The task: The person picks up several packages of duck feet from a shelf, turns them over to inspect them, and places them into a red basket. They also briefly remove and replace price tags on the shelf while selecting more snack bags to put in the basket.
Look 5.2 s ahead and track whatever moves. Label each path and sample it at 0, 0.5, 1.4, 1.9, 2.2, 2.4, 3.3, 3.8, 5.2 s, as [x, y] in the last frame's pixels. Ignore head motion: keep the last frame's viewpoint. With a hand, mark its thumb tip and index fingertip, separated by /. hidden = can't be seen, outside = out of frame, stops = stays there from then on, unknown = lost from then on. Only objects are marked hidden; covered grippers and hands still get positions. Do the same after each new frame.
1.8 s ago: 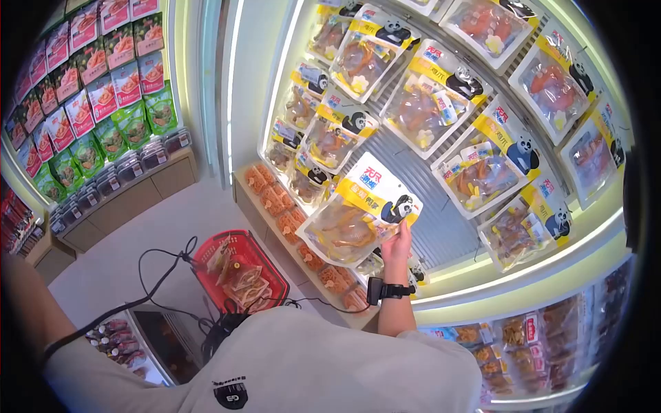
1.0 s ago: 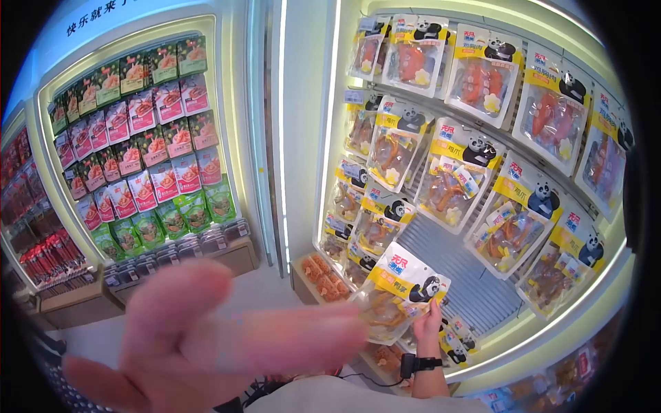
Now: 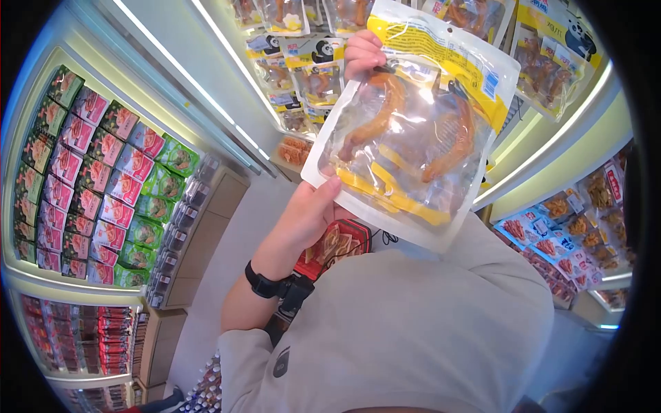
yellow and white panda bag of duck feet: [411, 129] [409, 135] [323, 224] [343, 259] [346, 268] [343, 260] [345, 254] [345, 260] [349, 257]
left hand: [335, 175]/[349, 160] [338, 180]/[348, 163] [311, 236]/[317, 234] [342, 280]/[346, 283] [339, 284]/[342, 284] [304, 281]/[308, 283] [285, 273]/[285, 272] [287, 273]/[292, 275] [250, 211]/[252, 212]
right hand: [393, 42]/[389, 48] [397, 47]/[384, 53] [338, 209]/[339, 203] [352, 249]/[348, 242] [358, 258]/[353, 250] [360, 252]/[355, 244] [360, 241]/[366, 241] [349, 248]/[352, 248] [337, 279]/[328, 277]

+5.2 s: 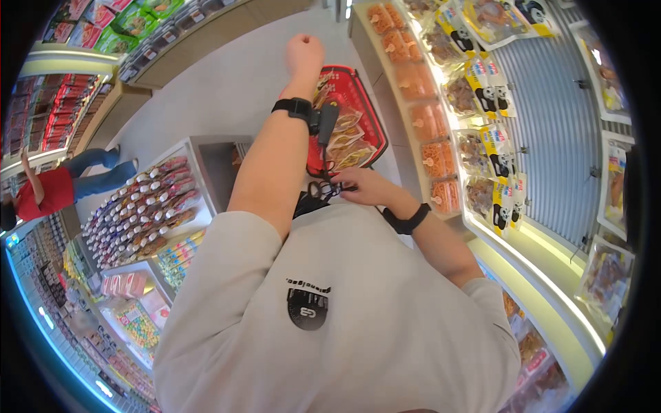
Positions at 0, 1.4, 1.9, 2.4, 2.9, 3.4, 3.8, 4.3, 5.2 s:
yellow and white panda bag of duck feet: [501, 20] [498, 5] [501, 14] [492, 22] [423, 122] [476, 195] [468, 214] [465, 192] [414, 164]
left hand: [310, 40]/[311, 42] [194, 193]/[200, 188] [219, 159]/[225, 158] [252, 149]/[258, 147] [378, 159]/[380, 156] [414, 218]/[419, 216] [411, 258]/[424, 248] [408, 242]/[423, 227] [393, 196]/[397, 201]
right hand: [344, 192]/[337, 181] [514, 16]/[509, 18] [529, 27]/[519, 24] [527, 34]/[518, 29] [496, 109]/[484, 95] [495, 176]/[476, 157] [505, 254]/[488, 227] [501, 281]/[505, 246] [483, 202]/[455, 180]

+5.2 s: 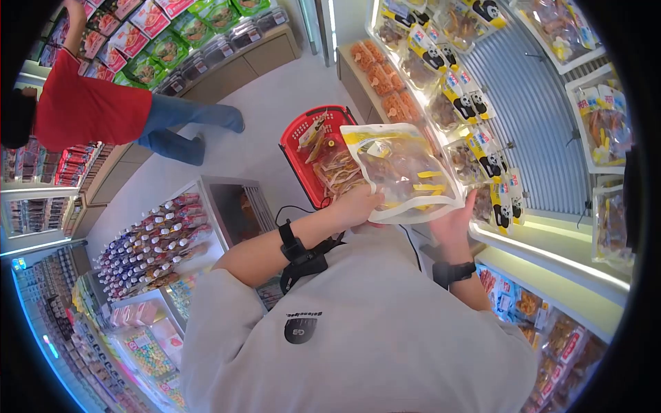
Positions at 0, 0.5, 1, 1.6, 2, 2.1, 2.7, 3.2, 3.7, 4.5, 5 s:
yellow and white panda bag of duck feet: [403, 173] [349, 182] [324, 120] [317, 128] stops
yellow and white panda bag of duck feet: [468, 23] [468, 23] [468, 23] [468, 23] [468, 23] [468, 23] [464, 18] [463, 21] [457, 21] [428, 42] [389, 107]
left hand: [383, 196]/[389, 202] [355, 186]/[354, 195] [308, 176]/[310, 176] [291, 215]/[295, 214] [285, 171]/[293, 168] [299, 165]/[306, 161] [334, 151]/[332, 146] [367, 159]/[363, 155] [380, 149]/[376, 145] [341, 144]/[344, 143] [301, 151]/[344, 150]
right hand: [469, 187]/[438, 173] [378, 153]/[364, 159] [336, 109]/[335, 102] [317, 123]/[321, 128] [406, 123]/[404, 127] [433, 110]/[429, 114] [483, 20]/[497, 25] [485, 17]/[482, 21] [490, 19]/[487, 21] [472, 32]/[464, 33] [426, 15]/[398, 28]

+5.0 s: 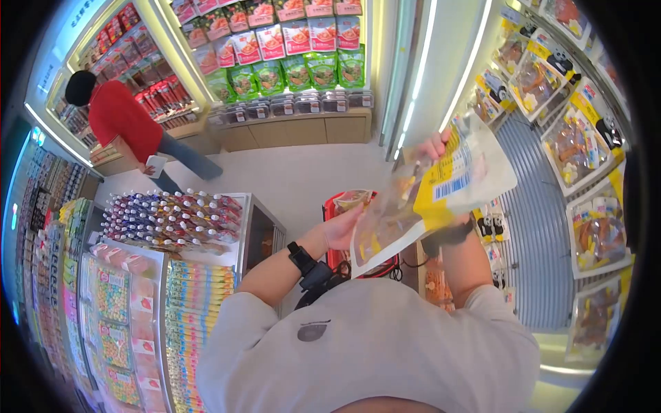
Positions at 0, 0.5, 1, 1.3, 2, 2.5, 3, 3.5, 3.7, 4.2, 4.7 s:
yellow and white panda bag of duck feet: [429, 196] [428, 167] [377, 143] [354, 158] [323, 168] [364, 194] [381, 259] [362, 252] [362, 251] [363, 198] [363, 198]
left hand: [362, 200]/[389, 214] [347, 192]/[369, 182] [305, 183]/[319, 157] [281, 188]/[299, 163] [253, 206]/[270, 180] [309, 202]/[323, 196] [314, 213]/[320, 216] [300, 225]/[300, 226] [306, 221]/[306, 221] [300, 214]/[298, 215] [322, 191]/[321, 193]
right hand: [466, 136]/[450, 141] [445, 165]/[425, 154] [405, 286]/[391, 214] [238, 352]/[224, 325] [224, 348]/[207, 340] [373, 221]/[364, 218] [387, 258]/[385, 256] [364, 252]/[364, 255] [388, 235]/[386, 240] [465, 175]/[463, 177] [461, 220]/[459, 221]

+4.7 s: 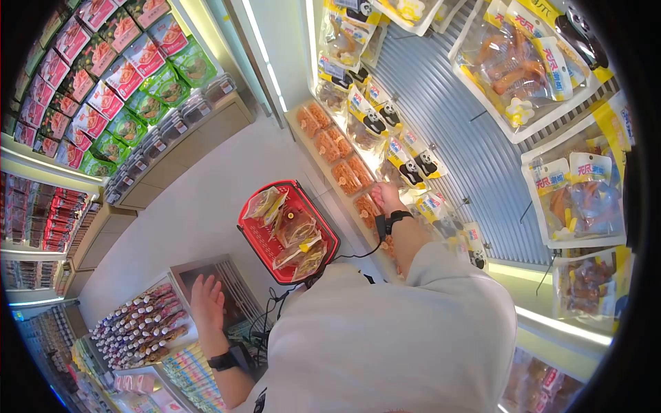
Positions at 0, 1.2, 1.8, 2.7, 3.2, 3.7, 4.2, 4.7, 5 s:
left hand: [197, 284]/[201, 275] [139, 253]/[144, 241] [152, 205]/[156, 197] [132, 189]/[140, 181] [130, 188]/[136, 180] [129, 190]/[135, 182] [132, 190]/[139, 182] [135, 187]/[141, 180] [137, 186]/[143, 179]
right hand: [378, 182]/[376, 183] [321, 100]/[321, 103] [348, 1]/[362, 2] outside outside unknown

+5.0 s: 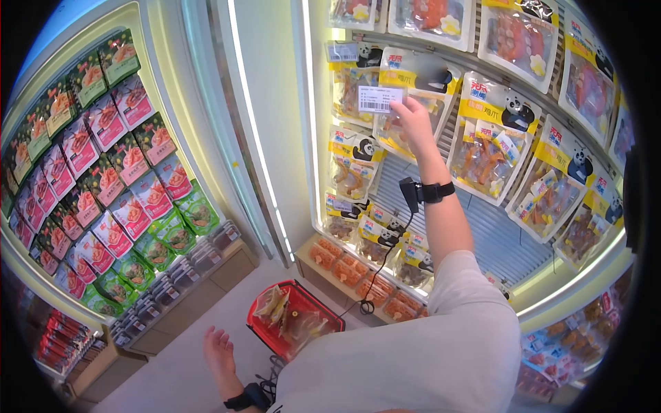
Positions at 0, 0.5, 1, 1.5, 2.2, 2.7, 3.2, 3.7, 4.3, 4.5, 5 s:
white barcode price tag: [380, 99] [341, 55] [310, 54] [261, 285] [331, 50] [332, 50] [344, 50] stops
white barcode price tag: [343, 52] [343, 52] [304, 55] [249, 294] [219, 326] [224, 324] [231, 314] [276, 263] [415, 57] [411, 58] [416, 64]
left hand: [210, 334]/[212, 328] [213, 344]/[214, 338] [222, 335]/[223, 328] [248, 310]/[253, 298] [213, 341]/[221, 334] [220, 339]/[229, 331] [227, 329]/[234, 322] [258, 297]/[269, 294] [260, 315]/[267, 312] [258, 317]/[266, 315] [252, 323]/[259, 320]
right hand: [392, 103]/[387, 99] [346, 57]/[350, 58] [318, 58]/[317, 60] [271, 277]/[272, 283] [340, 49]/[336, 53] [342, 49]/[338, 53] [341, 85]/[338, 89] [291, 270]/[285, 269] [424, 67]/[418, 73] [422, 65]/[416, 71] [424, 72]/[418, 78]

